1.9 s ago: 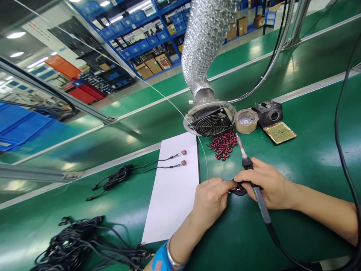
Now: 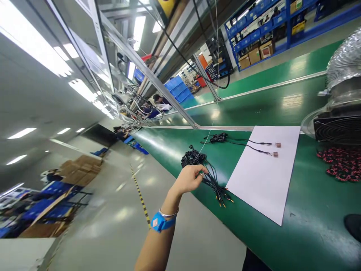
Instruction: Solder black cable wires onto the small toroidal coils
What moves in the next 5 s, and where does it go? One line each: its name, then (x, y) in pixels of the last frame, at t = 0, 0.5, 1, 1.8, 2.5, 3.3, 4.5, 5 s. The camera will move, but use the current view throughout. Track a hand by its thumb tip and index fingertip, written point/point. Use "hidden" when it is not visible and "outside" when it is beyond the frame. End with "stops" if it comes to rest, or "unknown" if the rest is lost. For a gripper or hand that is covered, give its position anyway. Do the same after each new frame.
thin solder wire: (207, 138) (191, 122) (288, 95) (287, 104) (276, 104) (277, 100) (267, 111) (269, 119)
bundled black cable: hidden (189, 156) (229, 188) (240, 189) (235, 187) (238, 186) (239, 185) (243, 186)
left hand: (202, 174)/(207, 174) (184, 147)/(188, 147) (264, 206)/(268, 209) (351, 234)/(351, 239) (359, 239)/(360, 254) outside/(351, 241) outside/(352, 244) outside/(350, 242)

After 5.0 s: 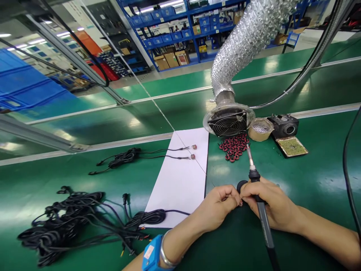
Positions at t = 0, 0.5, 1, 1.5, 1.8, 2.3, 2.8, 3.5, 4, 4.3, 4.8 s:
soldering iron: (261, 205) (304, 203) (301, 199) (301, 202) (301, 212) (301, 213) (301, 212) (279, 198) (263, 207) (259, 208) (301, 211)
thin solder wire: (170, 125) (173, 129) (176, 130) (177, 131) (177, 131) (177, 132) (177, 132) (176, 131) stops
left hand: (241, 200)/(238, 207) (237, 192)/(238, 199) (238, 190)/(239, 198) (239, 190)/(239, 199) (239, 190)/(239, 199) (239, 191)/(239, 199) (241, 193)/(238, 200) (241, 194)/(239, 203) (239, 193)/(237, 205) (243, 191)/(236, 205) (240, 192)/(238, 200)
right hand: (249, 197)/(243, 201) (282, 196)/(268, 179) (276, 194)/(267, 191) (277, 200)/(267, 195) (278, 210)/(265, 202) (284, 211)/(268, 201) (285, 212)/(269, 201) (261, 189)/(250, 178) (250, 195)/(239, 190) (249, 197)/(235, 190) (279, 203)/(265, 185)

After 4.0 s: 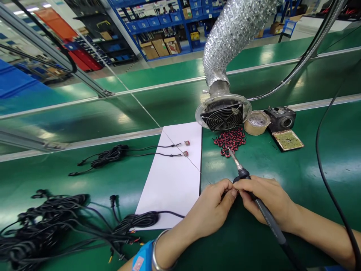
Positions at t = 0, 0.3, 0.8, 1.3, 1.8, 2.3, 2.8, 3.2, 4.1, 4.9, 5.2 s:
soldering iron: (259, 203) (256, 205) (301, 209) (304, 216) (303, 222) (306, 221) (279, 205) (266, 210) (263, 213) (315, 208) (314, 206)
thin solder wire: (161, 127) (163, 125) (162, 127) (163, 128) (163, 128) (164, 128) (163, 127) (166, 126) (164, 128) (165, 134) (166, 135)
bundled black cable: (142, 220) (143, 221) (144, 224) (144, 224) (145, 223) (145, 223) (144, 224) (144, 224) (145, 224) (150, 223) (153, 222)
left hand: (235, 190)/(233, 201) (239, 187)/(232, 201) (236, 188)/(234, 196) (234, 190)/(234, 196) (235, 190)/(234, 198) (235, 191)/(234, 197) (238, 186)/(235, 197) (238, 191)/(235, 203) (242, 193)/(236, 205) (239, 184)/(235, 192) (240, 183)/(237, 193)
right hand: (247, 191)/(235, 187) (245, 193)/(231, 187) (277, 200)/(263, 182) (280, 211)/(267, 206) (281, 217)/(264, 207) (286, 216)/(267, 206) (258, 192)/(248, 191) (250, 194)/(240, 199) (250, 198)/(237, 201) (286, 196)/(275, 178) (289, 199)/(278, 195)

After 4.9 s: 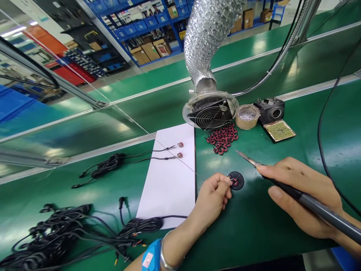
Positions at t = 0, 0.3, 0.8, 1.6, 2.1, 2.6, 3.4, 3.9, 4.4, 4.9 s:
soldering iron: (299, 196) (302, 194) (297, 195) (297, 198) (298, 198) (298, 199) (303, 188) (274, 154) (254, 185) (262, 181)
thin solder wire: (153, 138) (154, 139) (155, 140) (156, 139) (156, 140) (157, 140) (153, 137) (152, 137) (150, 137) (154, 126)
small red toroidal coil: (235, 181) (235, 181) (235, 181) (235, 181) (235, 181) (235, 181) (235, 181) (235, 181) (234, 182) (251, 191)
left hand: (232, 179)/(230, 187) (233, 178)/(232, 188) (234, 178)/(232, 188) (234, 178)/(233, 188) (237, 178)/(232, 189) (237, 179)/(232, 190) (236, 178)/(232, 189) (239, 191)/(233, 193) (239, 197)/(233, 198) (236, 197)/(241, 198)
right hand: (274, 186)/(259, 170) (279, 189)/(267, 186) (275, 191)/(261, 190) (276, 196)/(261, 192) (276, 195)/(262, 191) (277, 196)/(263, 192) (278, 180)/(269, 171) (259, 149)/(250, 143) (241, 184)/(235, 183) (256, 200)/(244, 182)

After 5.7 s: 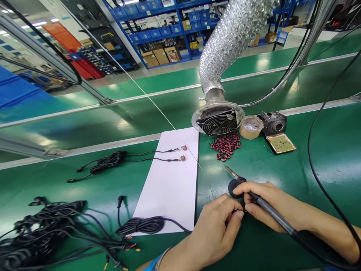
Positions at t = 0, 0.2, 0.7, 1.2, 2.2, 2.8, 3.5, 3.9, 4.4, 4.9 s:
soldering iron: (263, 202) (263, 202) (265, 200) (262, 199) (264, 199) (262, 191) (269, 195) (267, 199) (249, 186) (233, 175)
thin solder wire: (169, 123) (168, 127) (168, 125) (159, 127) (168, 124) (168, 126) (166, 124) (168, 116) (150, 106) (115, 99)
bundled black cable: (144, 225) (144, 225) (145, 224) (144, 225) (144, 225) (141, 225) (138, 226) (134, 229) (117, 245) (63, 208)
left hand: (239, 212)/(242, 217) (237, 209)/(241, 213) (238, 211)/(242, 213) (239, 205)/(241, 212) (237, 207)/(242, 210) (236, 208)/(240, 214) (237, 208)/(241, 210) (239, 210)/(242, 210) (177, 220)/(187, 206) (76, 206)/(82, 191)
right hand: (249, 207)/(236, 198) (255, 210)/(239, 199) (248, 207)/(237, 193) (251, 210)/(237, 199) (253, 214)/(238, 193) (251, 219)/(240, 185) (251, 203)/(248, 198) (256, 207)/(250, 213) unknown

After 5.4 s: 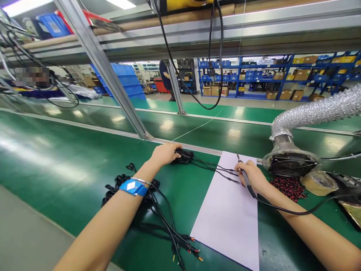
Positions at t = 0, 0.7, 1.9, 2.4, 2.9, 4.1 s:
soldering iron: (245, 177) (267, 191) (336, 254) (332, 263) (336, 255) (342, 269)
thin solder wire: (209, 122) (207, 133) (250, 141) (245, 149) (246, 151) (245, 157)
left hand: (179, 155)/(180, 149) (193, 164)/(192, 169) (297, 252)/(298, 251) (300, 258)/(300, 243) (300, 248)/(301, 248) (313, 257)/(303, 266)
right hand: (242, 174)/(235, 173) (258, 185)/(250, 184) (308, 234)/(316, 234) (312, 252)/(309, 243) (314, 256)/(316, 245) (325, 260)/(319, 255)

